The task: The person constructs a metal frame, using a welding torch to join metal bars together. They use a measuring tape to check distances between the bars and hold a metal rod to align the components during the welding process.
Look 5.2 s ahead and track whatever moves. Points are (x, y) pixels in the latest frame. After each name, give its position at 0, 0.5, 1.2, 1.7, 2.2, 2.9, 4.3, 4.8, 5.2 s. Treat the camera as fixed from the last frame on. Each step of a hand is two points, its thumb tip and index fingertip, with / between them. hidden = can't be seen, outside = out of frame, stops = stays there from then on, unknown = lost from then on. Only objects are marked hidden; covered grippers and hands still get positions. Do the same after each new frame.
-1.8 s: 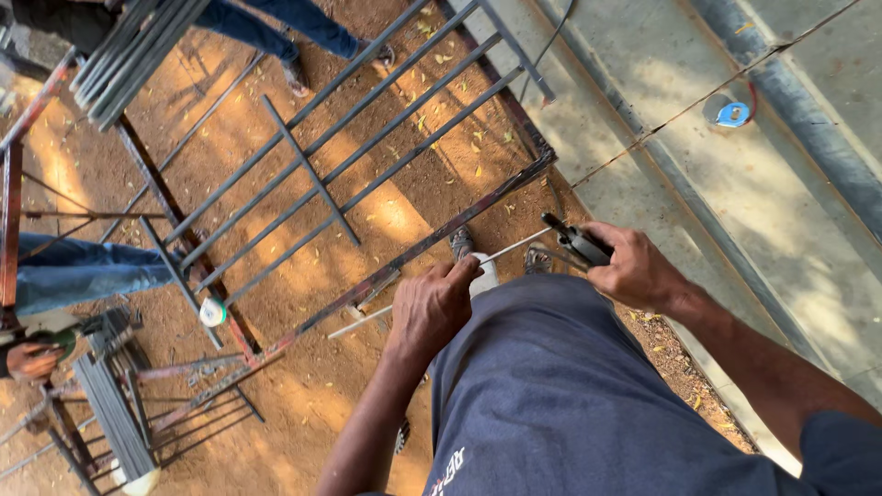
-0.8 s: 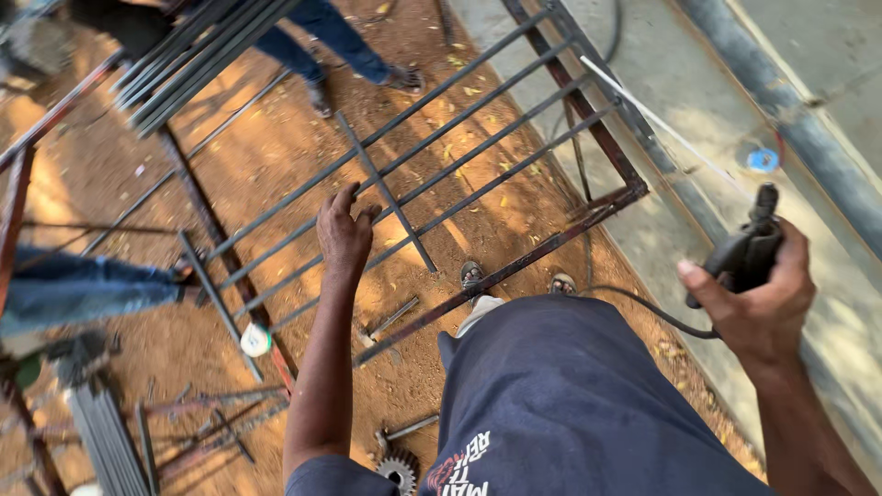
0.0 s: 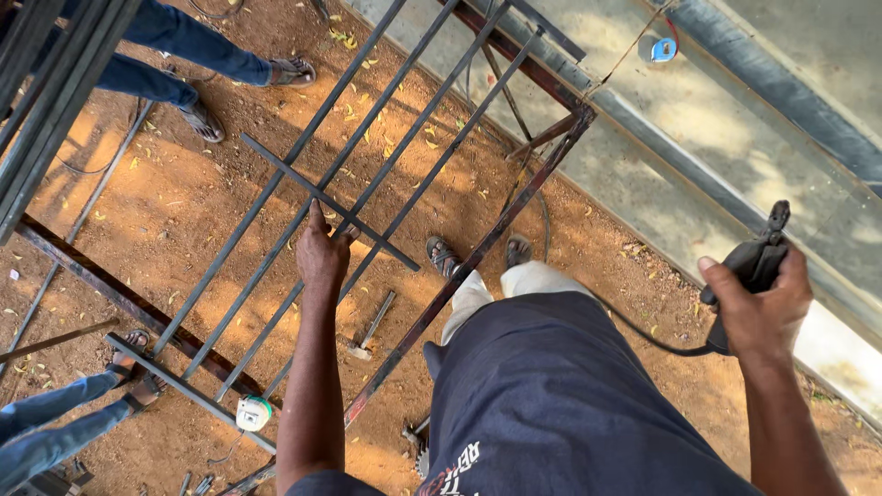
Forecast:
black welding electrode holder: (748, 273) (636, 254) (590, 250) (586, 245) (597, 249) (659, 234) (598, 298) (600, 303) (601, 304)
thin welding electrode rod: (696, 158) (631, 173) (574, 185) (569, 182) (576, 185) hidden (480, 250) (486, 258) (490, 261)
short metal crossbar: (331, 203) (332, 208) (322, 209) (318, 211) (314, 209) (314, 198) (331, 196) stops
left hand: (357, 234)/(311, 197) (336, 227)/(281, 195) (325, 231)/(272, 184) (323, 229)/(286, 187) (323, 232)/(303, 202) (324, 218)/(313, 193) (321, 187)/(317, 190) (329, 196)/(320, 187) (322, 196)/(317, 183)
right hand: (709, 261)/(746, 265) (651, 211)/(643, 225) (606, 206)/(599, 223) (598, 201)/(595, 215) (607, 205)/(605, 224) (652, 204)/(678, 201) (579, 338)/(589, 265) (583, 344)/(591, 271) (585, 346)/(593, 272)

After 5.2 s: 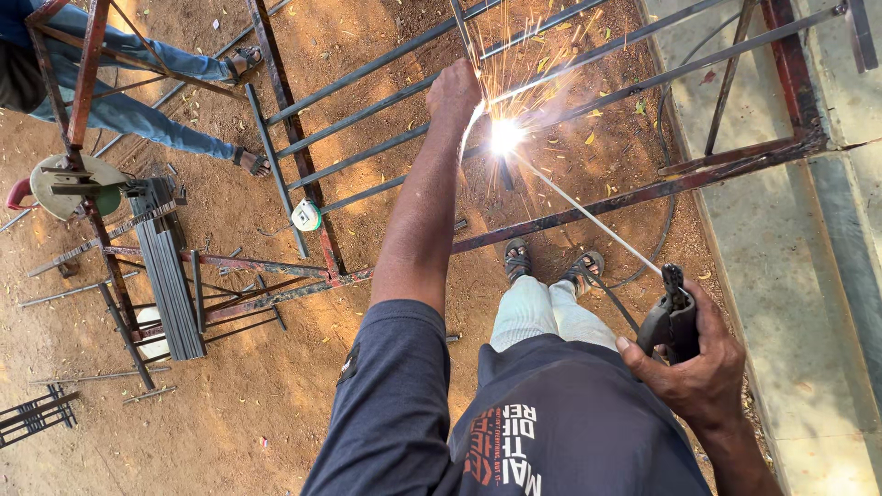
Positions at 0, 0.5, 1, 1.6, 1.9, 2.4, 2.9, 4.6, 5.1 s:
black welding electrode holder: (671, 320) (673, 319) (803, 287) (710, 204) (716, 206) (717, 202) (698, 195) (690, 202) (690, 202)
thin welding electrode rod: (587, 212) (591, 212) outside (837, 178) (839, 186) (853, 168) hidden (737, 78) (737, 78)
green and white tape measure: (306, 215) (306, 215) (306, 215) (306, 215) (306, 215) (306, 215) (318, 211) (388, 48) (387, 41)
short metal crossbar: (481, 85) (478, 82) (481, 78) (499, 88) (507, 90) (515, 88) (506, 129) stops
left hand: (471, 75)/(474, 62) (474, 61)/(472, 69) (485, 104)/(485, 39) (502, 111)/(505, 62) (513, 116)/(512, 62) (515, 115)/(513, 59) (352, 207)/(330, 201) (411, 75)/(409, 71) (416, 63)/(410, 64)
right hand: (624, 346)/(685, 286) (632, 343)/(687, 286) (777, 280)/(824, 279) (707, 182)/(740, 192) (716, 185)/(741, 194) (717, 184)/(754, 196) (682, 196)/(723, 171) outside unknown

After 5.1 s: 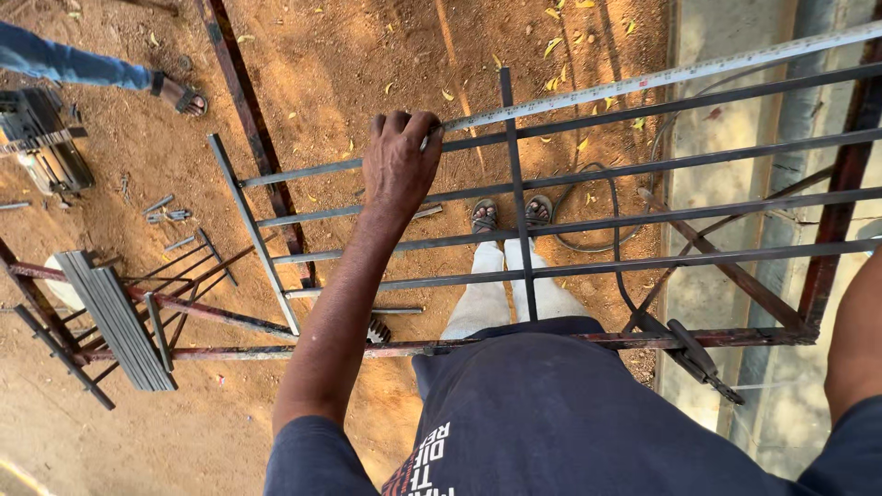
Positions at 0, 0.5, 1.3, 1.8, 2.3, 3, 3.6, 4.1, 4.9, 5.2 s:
green and white tape measure: (420, 138) (421, 139) (422, 136) (423, 132) (424, 132) (404, 141) (387, 186) (566, 133) (603, 120) (598, 116)
short metal crossbar: (520, 194) (520, 194) (531, 193) (532, 192) (533, 192) (540, 186) (550, 179) (541, 180) (533, 175) (528, 177)
left hand: (441, 131)/(432, 126) (443, 132)/(433, 126) (445, 127)/(436, 122) (445, 126)/(438, 119) (447, 124)/(438, 117) (432, 122)/(432, 113) (367, 174)/(384, 166) (533, 120)/(562, 115) (564, 108)/(594, 101) (559, 111)/(591, 101)

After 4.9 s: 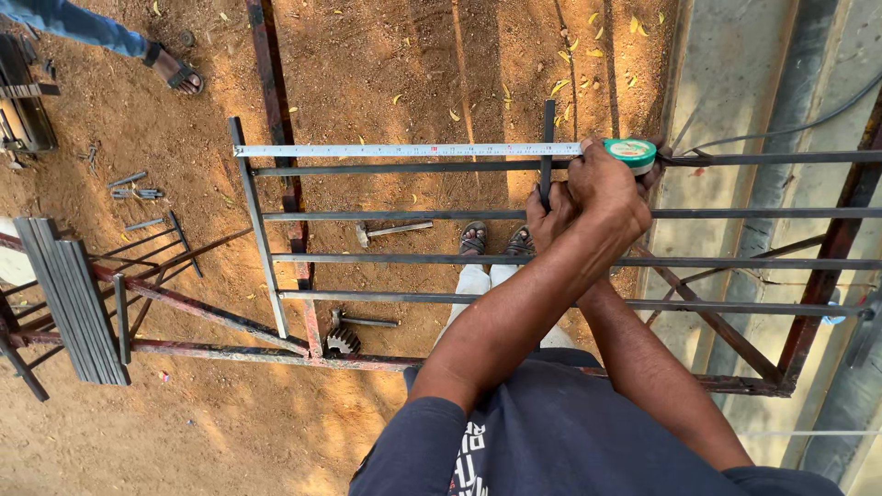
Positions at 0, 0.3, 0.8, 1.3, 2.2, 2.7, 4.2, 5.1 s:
green and white tape measure: (630, 154) (627, 150) (622, 142) (623, 127) (559, 206) (323, 349) (298, 359) (298, 359)
short metal crossbar: (544, 200) (540, 201) (536, 198) (533, 195) (561, 175) (565, 231) (536, 208) (536, 197)
left hand: (587, 138)/(616, 137) (583, 140)/(613, 136) (573, 133)/(626, 131) (571, 120)/(624, 115) (512, 175)/(534, 175) (353, 323)/(319, 326) (547, 144)/(536, 156) (544, 139)/(526, 151)
right hand: (534, 194)/(548, 204) (533, 194)/(543, 203) (526, 193)/(542, 200) (523, 193)/(539, 200) (547, 178)/(558, 185) (559, 167)/(565, 181) (536, 147)/(540, 177) (620, 359)/(628, 359)

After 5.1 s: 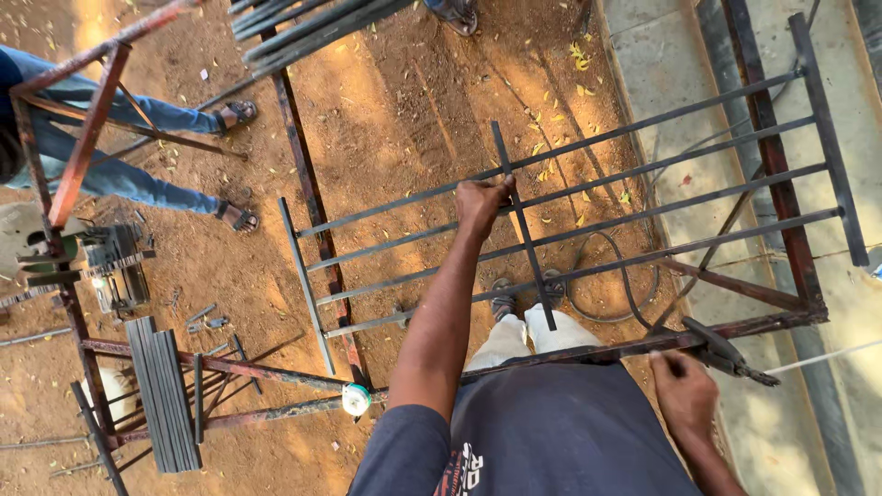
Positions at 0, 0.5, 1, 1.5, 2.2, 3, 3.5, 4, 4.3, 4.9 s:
black welding electrode holder: (719, 351) (722, 351) (774, 370) (701, 338) (684, 327) (681, 325) (692, 327) (688, 325) (690, 327) (699, 324)
thin welding electrode rod: (824, 358) (824, 355) (740, 288) (641, 209) (603, 215) (600, 219) (608, 213) (603, 219) (601, 221) (609, 213)
right hand: (653, 351)/(665, 352) (704, 317)/(693, 319) (758, 342)/(812, 355) (649, 347)/(719, 302) (633, 356)/(689, 291) (631, 356)/(687, 289) (638, 355)/(693, 289) (639, 361)/(691, 283) (640, 362)/(698, 287) (644, 355)/(701, 283)

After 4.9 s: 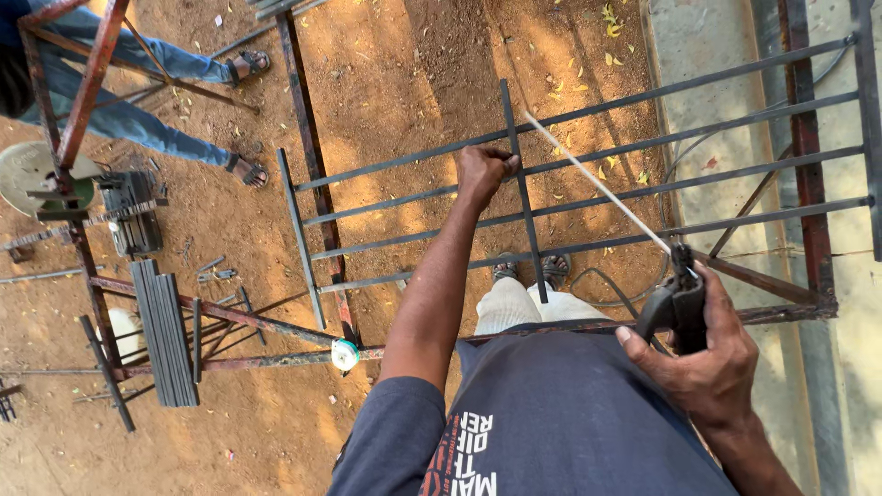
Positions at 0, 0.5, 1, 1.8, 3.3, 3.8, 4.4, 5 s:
black welding electrode holder: (677, 303) (664, 296) (661, 297) (658, 307) (642, 321) (641, 338) (637, 357) (692, 342)
thin welding electrode rod: (598, 182) (584, 186) (583, 184) (592, 197) (575, 212) (573, 230) (567, 254) (617, 247)
short metal crossbar: (524, 190) (526, 191) (527, 191) (527, 197) (520, 212) (514, 223) (504, 240) (534, 238)
left hand: (515, 161)/(512, 158) (516, 159)/(515, 157) (518, 159)/(515, 157) (518, 159)/(516, 158) (511, 169)/(504, 171) (506, 181)/(502, 177) (494, 207)/(490, 202) (525, 203)/(529, 201)
right hand: (623, 332)/(690, 264) (615, 332)/(683, 257) (614, 335)/(681, 256) (618, 344)/(684, 261) (596, 353)/(661, 281) (595, 367)/(657, 298) (593, 390)/(654, 320) (651, 371)/(696, 307)

